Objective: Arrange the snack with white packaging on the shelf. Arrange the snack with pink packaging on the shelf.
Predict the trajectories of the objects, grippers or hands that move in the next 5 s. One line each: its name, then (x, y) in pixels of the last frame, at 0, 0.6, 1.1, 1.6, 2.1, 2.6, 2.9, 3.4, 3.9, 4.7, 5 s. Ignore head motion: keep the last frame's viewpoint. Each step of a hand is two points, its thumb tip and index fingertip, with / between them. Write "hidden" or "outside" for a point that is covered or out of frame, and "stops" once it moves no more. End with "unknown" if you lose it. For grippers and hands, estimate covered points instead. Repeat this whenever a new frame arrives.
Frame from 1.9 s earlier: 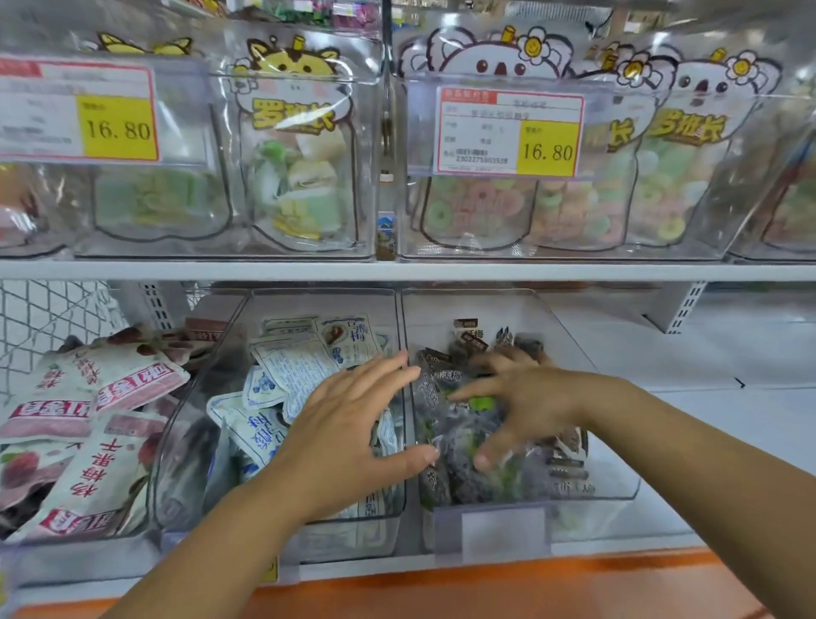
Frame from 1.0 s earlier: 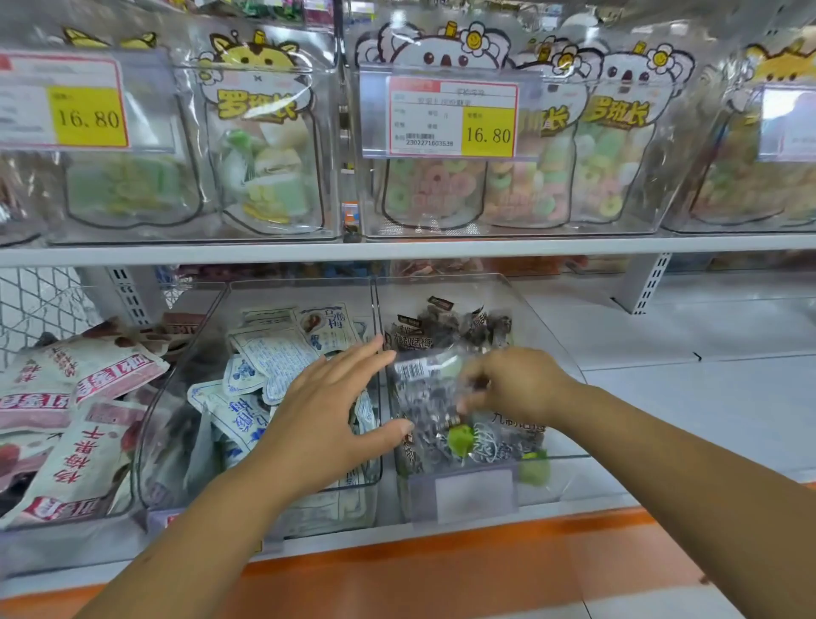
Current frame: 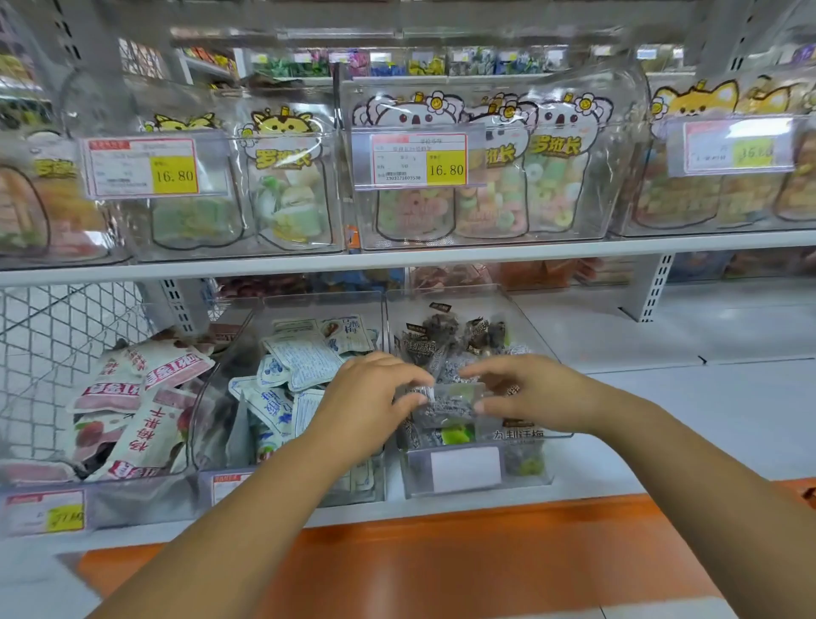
clear dark plum snack packet: (446, 408) (420, 416) hidden hidden hidden hidden hidden hidden hidden hidden hidden
pink and white bayberry packet: hidden hidden hidden (60, 472) (76, 458) (59, 470) (38, 472) (123, 467) (142, 478) stops
pink and white bayberry packet: (147, 434) (147, 434) (147, 434) (147, 434) (151, 395) (112, 422) (85, 424) (114, 412) (168, 407) (147, 407) (126, 382)
left hand: (428, 396)/(436, 378) (286, 409)/(299, 384) (139, 433)/(146, 376) (60, 476)/(96, 439) (82, 419)/(99, 411) (50, 462)/(69, 439) (42, 464)/(59, 394) (93, 453)/(117, 436) (113, 455)/(151, 448) (129, 423)/(142, 384) (120, 409)/(113, 350)
right hand: (470, 406)/(452, 371) (391, 390)/(374, 364) (176, 397)/(168, 381) (140, 430)/(122, 377) (146, 383)/(168, 370) (115, 426)/(128, 390) (96, 433)/(114, 411) (133, 445)/(109, 433) (179, 430)/(175, 407) (133, 388)/(119, 381) (144, 351)/(126, 339)

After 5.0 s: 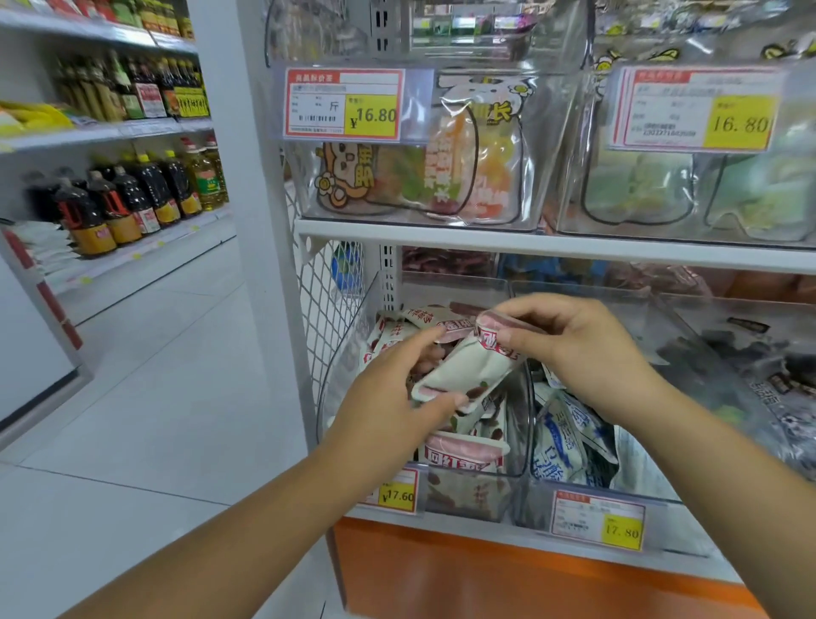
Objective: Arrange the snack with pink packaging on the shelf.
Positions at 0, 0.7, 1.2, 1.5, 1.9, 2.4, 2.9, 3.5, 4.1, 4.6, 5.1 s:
pink and white bayberry packet: (469, 364) (481, 365) (457, 410) (465, 419) (465, 447) (467, 438) (465, 411) (444, 409) (441, 409) (443, 405) (464, 428)
pink and white bayberry packet: hidden hidden hidden (449, 373) (460, 392) (468, 385) (464, 375) (445, 379) stops
pink and white bayberry packet: hidden hidden hidden hidden hidden hidden hidden (494, 427) (494, 426) (507, 404) (485, 383)
left hand: (462, 393)/(453, 325) (466, 403)/(451, 323) (440, 436)/(445, 367) (450, 438)/(451, 384) (457, 441)/(463, 433) (453, 436)/(456, 412) (452, 408)/(465, 377) (416, 406)/(435, 400) (424, 404)/(438, 404) (426, 402)/(443, 399) (475, 447)/(460, 418)
right hand: (493, 333)/(481, 317) (493, 371)/(493, 283) (461, 431)/(447, 411) (467, 415)/(459, 415) (471, 391)/(443, 365) (448, 374)/(476, 362) (465, 358)/(460, 381) (499, 410)/(486, 419) (512, 425)/(471, 439) (507, 389)/(490, 397) (527, 364)/(503, 366)

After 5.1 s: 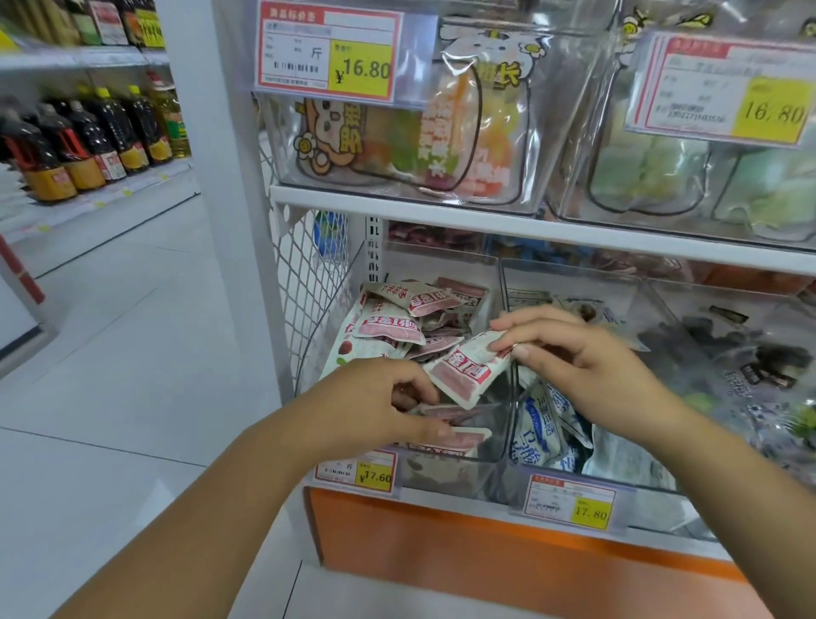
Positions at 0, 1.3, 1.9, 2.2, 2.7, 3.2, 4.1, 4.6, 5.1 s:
pink and white bayberry packet: (430, 365) (430, 365) (430, 365) hidden hidden hidden (428, 384) (447, 358) (461, 360)
pink and white bayberry packet: (469, 368) (453, 333) (433, 332) (444, 338) (460, 375) (451, 381) (448, 373) (448, 373) (449, 383)
left hand: (456, 432)/(442, 402) (438, 367)/(438, 325) (435, 358)/(433, 310) (425, 360)/(422, 299) (442, 407)/(420, 390) (424, 423)/(434, 421) (427, 417)/(417, 380) (434, 401)/(448, 383) (437, 412)/(453, 406)
right hand: (513, 351)/(489, 352) (468, 318)/(464, 296) (457, 313)/(451, 299) (471, 347)/(461, 260) (463, 372)/(447, 365) (450, 418)/(444, 378) (437, 387)/(452, 399) (446, 369)/(440, 356) (440, 351)/(450, 351)

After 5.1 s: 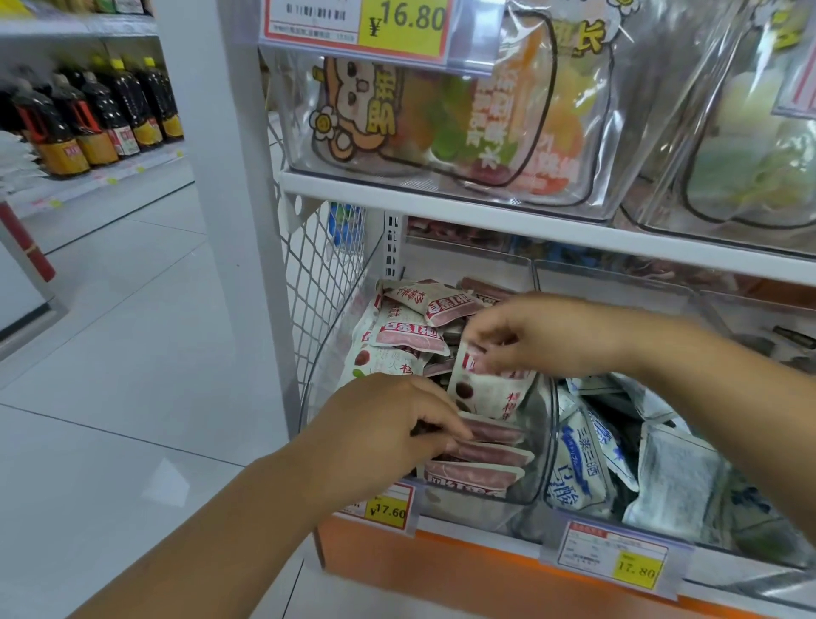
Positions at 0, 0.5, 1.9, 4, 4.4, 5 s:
pink and white bayberry packet: (491, 380) (485, 408) (486, 409) (448, 431) stops
pink and white bayberry packet: (440, 368) (445, 361) (481, 361) (483, 406) stops
pink and white bayberry packet: (408, 332) (408, 332) (408, 332) (404, 351) (384, 398) (401, 408)
left hand: (462, 440)/(479, 433) (461, 426)/(486, 400) (469, 420)/(474, 407) (346, 451)/(372, 436) (352, 446)/(369, 423) (379, 403)/(379, 329)
right hand: (467, 368)/(478, 368) (468, 372)/(449, 377) (460, 343)/(465, 345) (401, 374)/(413, 296) (379, 411)/(401, 415) (369, 359)/(375, 371)

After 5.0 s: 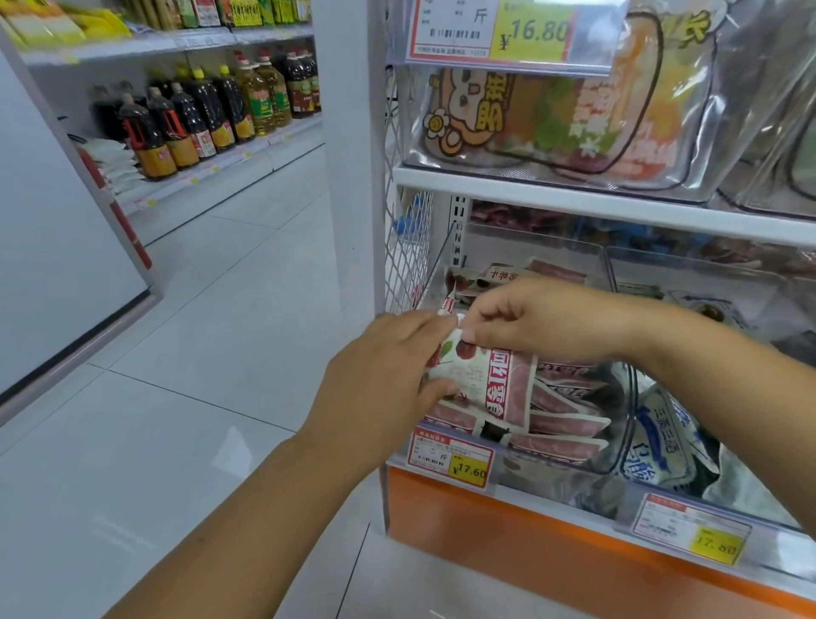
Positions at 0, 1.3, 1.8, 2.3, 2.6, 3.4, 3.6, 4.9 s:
pink and white bayberry packet: (485, 379) (445, 389) (449, 388) (466, 406) (510, 397) stops
pink and white bayberry packet: hidden (466, 345) (464, 349) (462, 354) (464, 357) (456, 386) (459, 385) hidden
pink and white bayberry packet: (492, 320) (492, 320) (492, 320) (492, 320) (492, 320) (473, 345) (469, 339) (485, 353)
left hand: (462, 375)/(462, 308) (424, 427)/(443, 416) (442, 409)/(449, 345) (436, 402)/(453, 393) (432, 400)/(444, 345) (442, 398)/(447, 365) (444, 400)/(453, 368) (478, 413)/(474, 392)
right hand: (456, 334)/(459, 346) (436, 406)/(450, 407) (443, 404)/(442, 390) (459, 355)/(497, 346) (459, 364)/(481, 362) (473, 350)/(481, 317) (465, 371)/(480, 346) (475, 365)/(463, 345)

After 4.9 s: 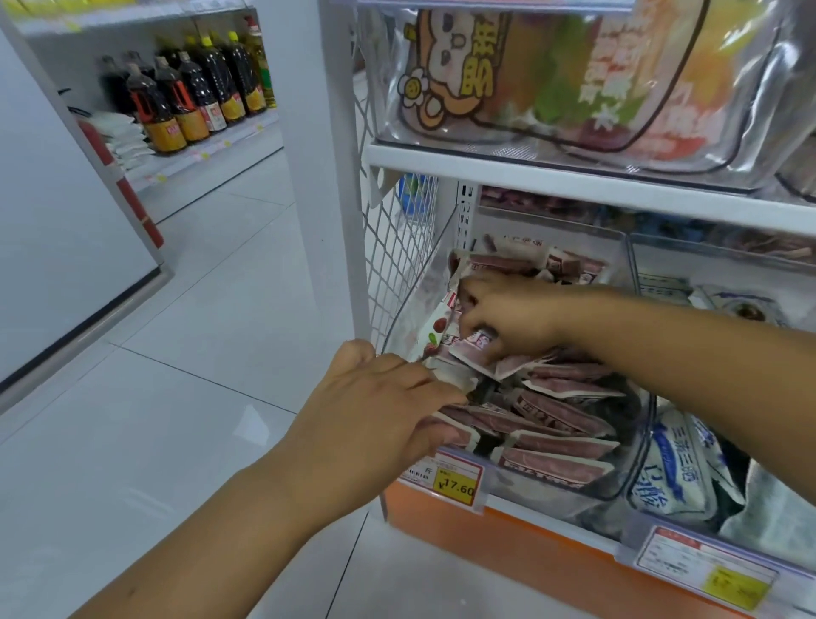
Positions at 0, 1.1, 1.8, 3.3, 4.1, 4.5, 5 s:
pink and white bayberry packet: (482, 354) (499, 339) (450, 359) (492, 352) hidden hidden hidden
pink and white bayberry packet: (442, 325) (442, 325) (442, 325) (447, 317) (472, 337) (452, 333) (449, 323)
left hand: (466, 426)/(466, 399) (459, 425)/(456, 403) (454, 422)/(457, 399) (480, 416)/(480, 351) (483, 418)/(484, 352) (482, 419)/(483, 350) (507, 427)/(483, 303)
right hand: (475, 363)/(462, 340) (512, 359)/(484, 337) (457, 366)/(446, 345) (451, 308)/(459, 296) (473, 344)/(458, 312) (475, 348)/(486, 348) (468, 348)/(454, 350)

